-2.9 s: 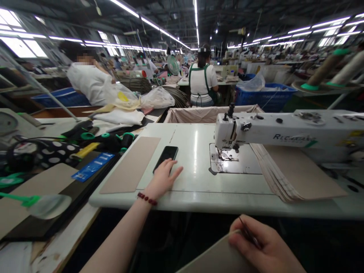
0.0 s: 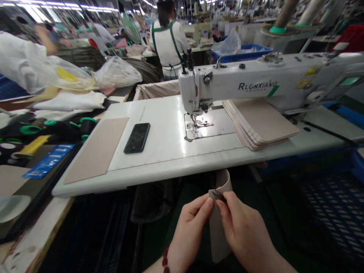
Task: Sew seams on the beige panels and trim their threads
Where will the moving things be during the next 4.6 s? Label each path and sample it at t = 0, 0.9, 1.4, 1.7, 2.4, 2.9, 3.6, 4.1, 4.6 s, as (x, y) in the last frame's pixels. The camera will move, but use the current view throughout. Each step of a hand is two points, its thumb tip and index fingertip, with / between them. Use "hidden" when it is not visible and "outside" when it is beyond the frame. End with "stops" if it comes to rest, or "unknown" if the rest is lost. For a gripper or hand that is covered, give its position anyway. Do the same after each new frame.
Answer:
left hand: (214, 200)/(220, 190) (217, 206)/(224, 197) (214, 202)/(220, 193) (215, 202)/(222, 193) (213, 203)/(220, 195) (212, 201)/(218, 195) (212, 203)/(216, 193) (214, 199)/(220, 191) (213, 199)/(220, 199)

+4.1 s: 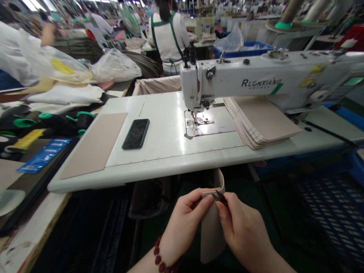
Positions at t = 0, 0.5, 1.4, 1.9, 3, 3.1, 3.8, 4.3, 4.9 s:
left hand: (214, 197)/(220, 189) (213, 197)/(219, 198) (214, 197)/(220, 194) (210, 196)/(215, 188) (211, 196)/(214, 188) (211, 196)/(214, 188) (211, 196)/(216, 188) (212, 196)/(216, 188) (214, 198)/(216, 199)
right hand: (220, 205)/(220, 205) (220, 203)/(222, 211) (221, 203)/(222, 211) (225, 203)/(226, 209) (226, 201)/(227, 207) (225, 201)/(227, 208) (226, 201)/(227, 208) (225, 202)/(226, 208) (222, 200)/(223, 210)

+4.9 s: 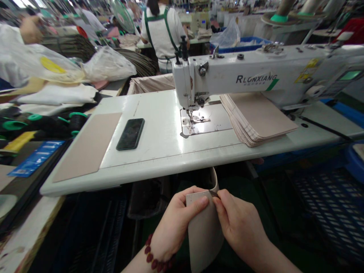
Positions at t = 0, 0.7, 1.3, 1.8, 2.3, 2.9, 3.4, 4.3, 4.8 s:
thread snips: (216, 195) (224, 200) (225, 195) (224, 201) (224, 201) (222, 199) (217, 197) (220, 196) (217, 195)
left hand: (209, 199)/(211, 199) (208, 197)/(214, 190) (210, 200)/(215, 193) (208, 198)/(214, 190) (209, 199)/(214, 192) (211, 201)/(214, 205) (210, 201)/(214, 203) (207, 199)/(214, 189) (207, 201)/(214, 195)
right hand: (218, 200)/(219, 209) (221, 202)/(222, 204) (222, 200)/(224, 202) (222, 204)/(224, 209) (222, 205)/(224, 210) (219, 205)/(220, 206) (219, 203)/(221, 212) (219, 202)/(220, 208) (218, 201)/(220, 208)

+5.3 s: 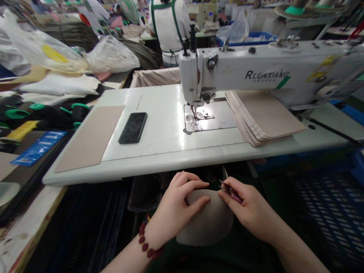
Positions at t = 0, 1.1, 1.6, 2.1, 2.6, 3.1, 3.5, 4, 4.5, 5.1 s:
beige fabric panel: (208, 218) (206, 225) (208, 224) (207, 226) (206, 227) stops
thread snips: (230, 192) (225, 201) (222, 199) (225, 196) (224, 198) (223, 198) (219, 197) (223, 197) stops
left hand: (206, 198)/(211, 188) (215, 200)/(215, 199) (215, 200)/(214, 209) (215, 200)/(219, 195) (213, 199)/(219, 194) (214, 200)/(220, 201) (214, 201)/(216, 205) (214, 200)/(219, 196) (214, 201)/(219, 201) (212, 204)/(217, 197)
right hand: (221, 193)/(226, 200) (224, 205)/(220, 198) (220, 205)/(220, 204) (224, 203)/(224, 208) (224, 204)/(225, 210) (224, 205)/(222, 208) (221, 204)/(222, 212) (224, 205)/(226, 212) stops

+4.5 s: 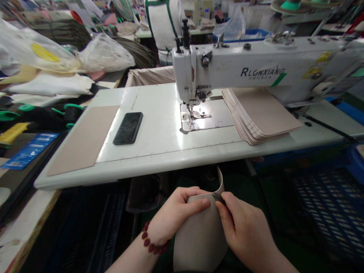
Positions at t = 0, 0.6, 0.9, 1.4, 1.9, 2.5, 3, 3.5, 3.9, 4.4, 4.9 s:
thread snips: (220, 198) (219, 198) (220, 198) (219, 200) (220, 198) (219, 199) (218, 200) (219, 201) (234, 194) (236, 196) (224, 204)
left hand: (210, 201)/(216, 201) (208, 204)/(214, 196) (208, 204)/(213, 196) (209, 207)/(214, 205) (211, 206)/(215, 199) (211, 206)/(216, 199) (210, 207)/(216, 202) (211, 207)/(216, 208) (210, 208)/(216, 205) stops
right hand: (221, 206)/(220, 211) (220, 206)/(221, 212) (220, 204)/(220, 208) (219, 207)/(218, 209) (220, 206)/(221, 211) (221, 207)/(221, 211) (220, 207)/(220, 212) (219, 208)/(218, 211) (222, 195)/(222, 189) (223, 198)/(224, 191) (221, 207)/(220, 207)

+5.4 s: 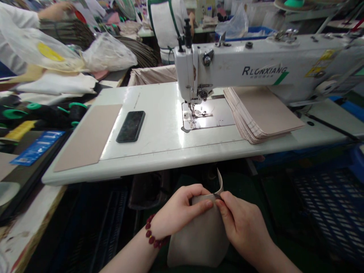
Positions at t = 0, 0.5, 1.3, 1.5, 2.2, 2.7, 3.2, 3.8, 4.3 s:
thread snips: (219, 197) (224, 198) (223, 198) (221, 197) (225, 197) (223, 198) (223, 198) (227, 193) (222, 196)
left hand: (213, 202)/(216, 204) (214, 201)/(219, 196) (214, 201)/(220, 202) (214, 202)/(218, 206) (215, 198)/(219, 194) (215, 199)/(219, 196) (215, 200)/(219, 201) (210, 199)/(217, 193) (209, 199)/(216, 195)
right hand: (221, 203)/(220, 210) (223, 205)/(223, 209) (223, 204)/(222, 204) (222, 203)/(223, 210) (225, 203)/(226, 208) (224, 205)/(224, 208) (223, 204)/(222, 205) (226, 200)/(225, 202) (222, 202)/(222, 205)

